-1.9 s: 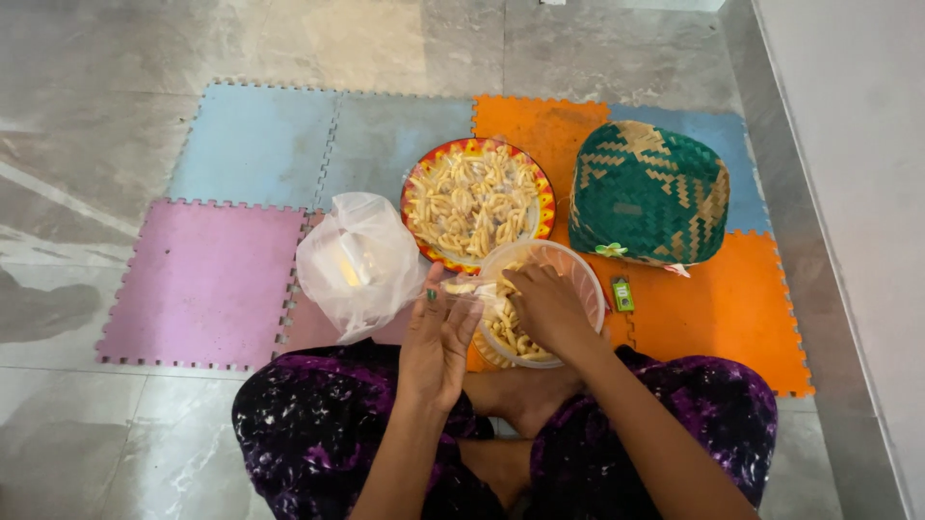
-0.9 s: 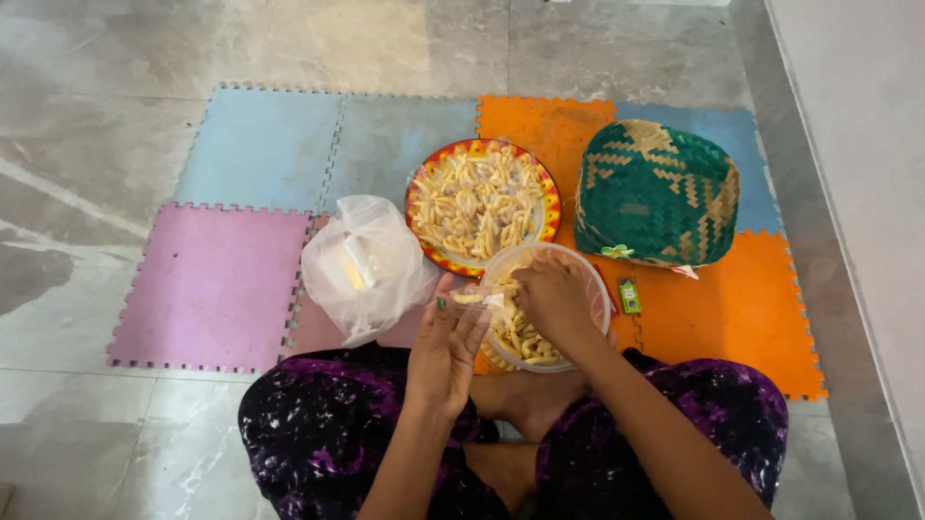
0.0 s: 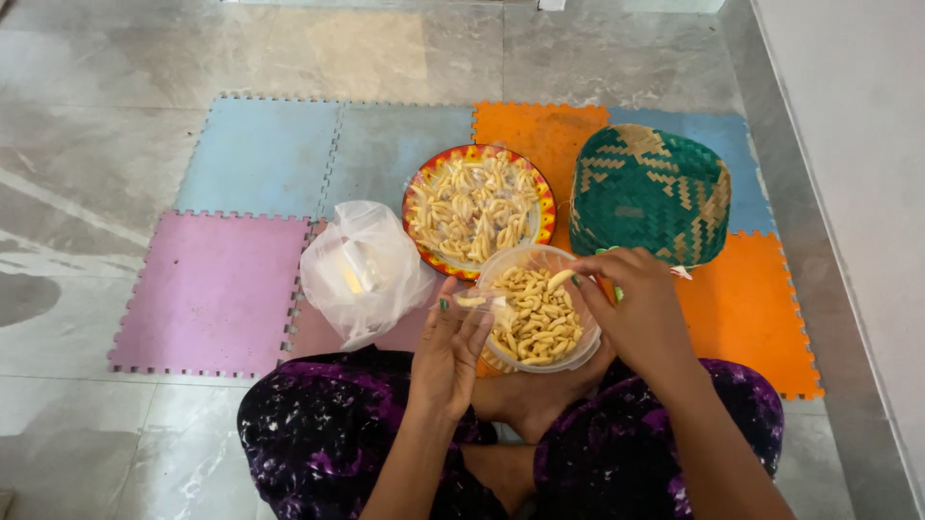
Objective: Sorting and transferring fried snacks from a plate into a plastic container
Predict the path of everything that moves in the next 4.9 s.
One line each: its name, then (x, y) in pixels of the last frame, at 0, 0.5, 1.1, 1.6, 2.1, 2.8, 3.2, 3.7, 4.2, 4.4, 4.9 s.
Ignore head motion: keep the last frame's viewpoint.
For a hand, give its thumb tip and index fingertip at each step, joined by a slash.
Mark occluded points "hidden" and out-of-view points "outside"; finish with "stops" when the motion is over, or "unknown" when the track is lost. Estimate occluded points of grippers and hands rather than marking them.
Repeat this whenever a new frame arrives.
small clear plastic pouch with snacks: (483, 303) (504, 299) (523, 305) (532, 312) (535, 314) (542, 318) (541, 318) (537, 310) (484, 292) (482, 294) (487, 301)
yellow fried snack stick: (559, 279) (547, 297) (546, 307) (542, 318) hidden hidden hidden hidden hidden hidden hidden
left hand: (445, 300)/(453, 280) (466, 293)/(470, 274) (484, 301)/(482, 280) (495, 308)/(489, 283) (492, 305)/(496, 282) (510, 313)/(506, 285) (505, 310)/(504, 284) (502, 304)/(500, 280) (442, 287)/(447, 265) (440, 290)/(445, 266) (445, 297)/(453, 274)
right hand: (579, 281)/(571, 272) (567, 294)/(556, 283) (560, 309)/(561, 299) (562, 323)/(565, 322) (575, 351)/(531, 329) (547, 364)/(519, 326) (552, 365)/(518, 325) (573, 345)/(524, 321) (673, 291)/(592, 276) (590, 292)/(569, 268) (550, 309)/(533, 285)

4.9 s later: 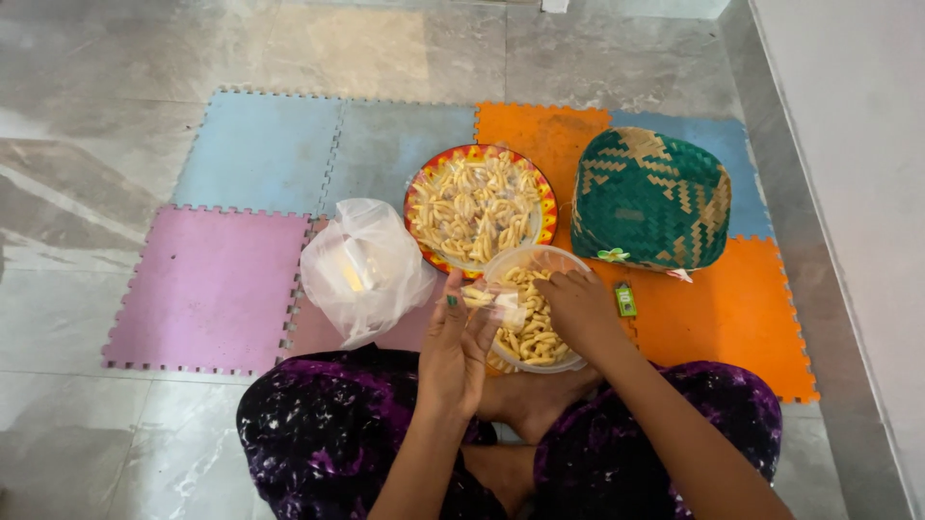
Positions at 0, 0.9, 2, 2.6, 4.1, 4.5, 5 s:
small clear plastic pouch with snacks: (491, 300) (493, 304) (491, 307) (491, 305) (543, 326) (540, 325) (538, 319)
yellow fried snack stick: hidden hidden hidden (547, 274) (538, 321) hidden hidden
left hand: (450, 296)/(457, 273) (453, 298)/(458, 277) (450, 299)/(458, 279) (448, 298)/(461, 279) (508, 314)/(509, 288) stops
right hand: (552, 310)/(535, 286) (542, 299)/(538, 298) (537, 298)/(539, 295) (572, 281)/(570, 278) (553, 335)/(544, 325) (552, 335)/(545, 317) (571, 346)/(548, 330)

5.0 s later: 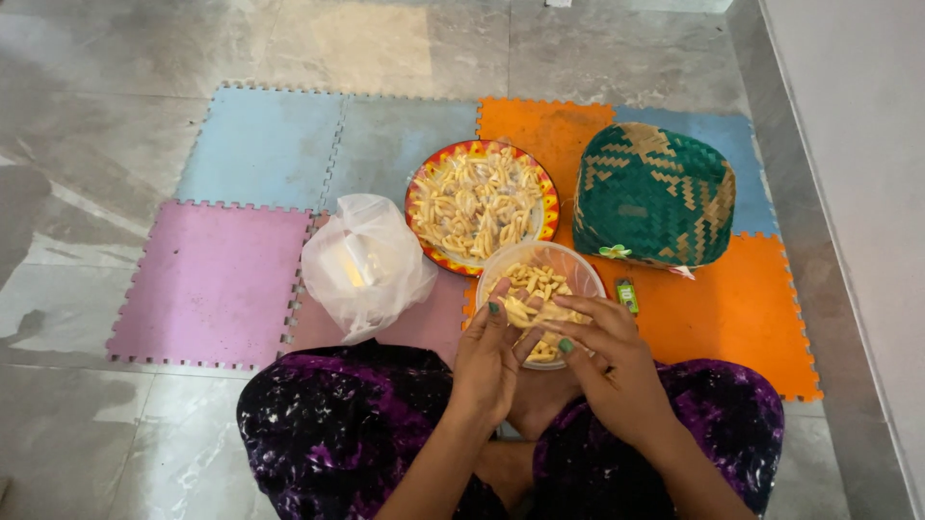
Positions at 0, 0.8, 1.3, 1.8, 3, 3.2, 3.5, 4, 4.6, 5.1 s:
small clear plastic pouch with snacks: (535, 315) (551, 317) (487, 293) (473, 294) (501, 306) (499, 305) (499, 304) (496, 305) (505, 297) (526, 298)
yellow fried snack stick: hidden hidden hidden hidden hidden hidden hidden hidden (588, 274) (583, 314)
left hand: (502, 305)/(506, 280) (516, 307)/(523, 283) (452, 288)/(464, 265) (434, 290)/(451, 270) (471, 298)/(481, 280) (469, 298)/(480, 278) (468, 294)/(480, 276) (464, 298)/(478, 279) (476, 284)/(484, 272) (498, 282)/(503, 269)
right hand: (567, 342)/(544, 327) (550, 355)/(532, 325) (652, 311)/(620, 291) (559, 297)/(548, 277) (546, 303)/(538, 298) (544, 303)/(528, 292) (543, 304)/(533, 298) (545, 305)/(529, 293) (610, 290)/(594, 275) (613, 324)/(594, 309)

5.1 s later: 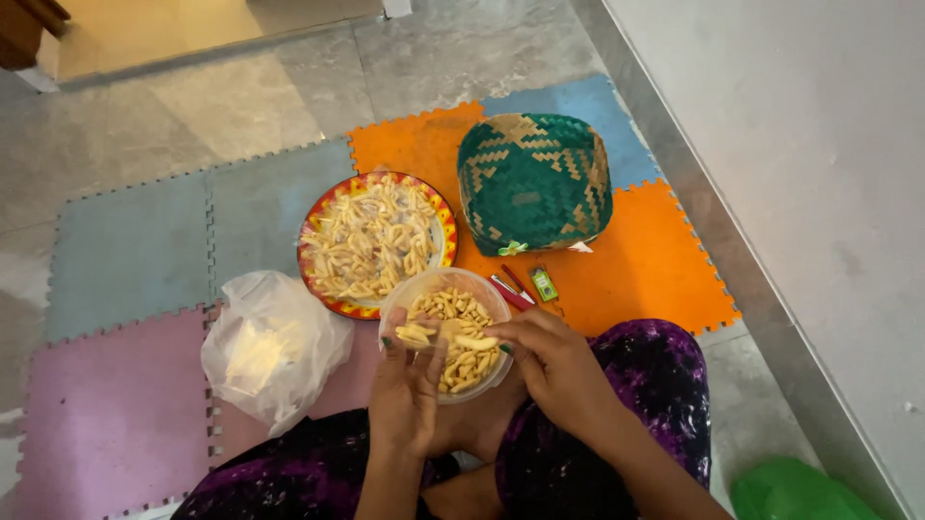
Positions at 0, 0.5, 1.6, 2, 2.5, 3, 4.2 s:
small clear plastic pouch with snacks: (429, 337) (436, 343) (450, 349) (462, 352) (463, 353) (468, 351) (448, 349)
yellow fried snack stick: (477, 342) (462, 351) (459, 353) hidden hidden hidden hidden
left hand: (390, 335)/(401, 312) (400, 341)/(410, 315) (414, 347)/(425, 320) (430, 351)/(439, 322) (431, 351)/(439, 320) (435, 352)/(444, 321) (414, 349)/(428, 319)
right hand: (508, 343)/(487, 333) (490, 353)/(476, 342) (485, 357)/(482, 354) (488, 353)/(482, 349) (489, 362)/(480, 353) (494, 358)/(490, 355) (477, 376)/(463, 351)

